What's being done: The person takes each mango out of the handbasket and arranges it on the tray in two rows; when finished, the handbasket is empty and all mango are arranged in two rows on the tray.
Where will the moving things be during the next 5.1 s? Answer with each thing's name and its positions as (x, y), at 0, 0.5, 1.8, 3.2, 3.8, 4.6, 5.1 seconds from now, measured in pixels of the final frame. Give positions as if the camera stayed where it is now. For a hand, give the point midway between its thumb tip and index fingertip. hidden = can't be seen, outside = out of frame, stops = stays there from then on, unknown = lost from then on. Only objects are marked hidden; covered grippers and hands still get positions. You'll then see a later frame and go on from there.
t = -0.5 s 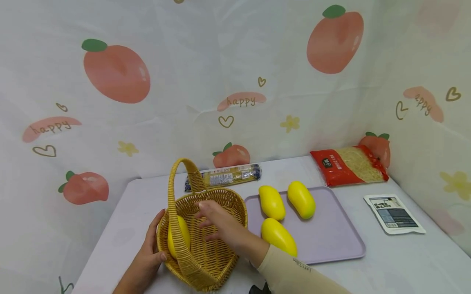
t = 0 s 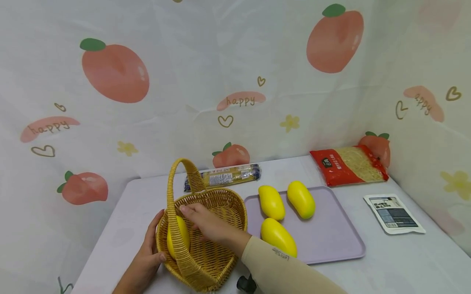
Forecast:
yellow mango: (177, 238) (178, 241) (198, 266) (211, 231) (235, 243) (277, 244) (304, 220)
right hand: (178, 211) (173, 226) (188, 267) (201, 222) (227, 233) (270, 235) (301, 210)

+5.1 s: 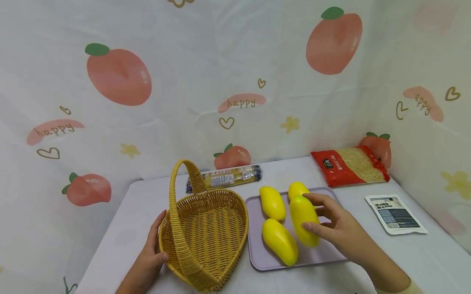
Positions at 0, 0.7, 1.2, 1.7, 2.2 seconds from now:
yellow mango: (305, 220) (318, 233) (319, 238) stops
right hand: (301, 210) (308, 223) (308, 228) (311, 236) (309, 235)

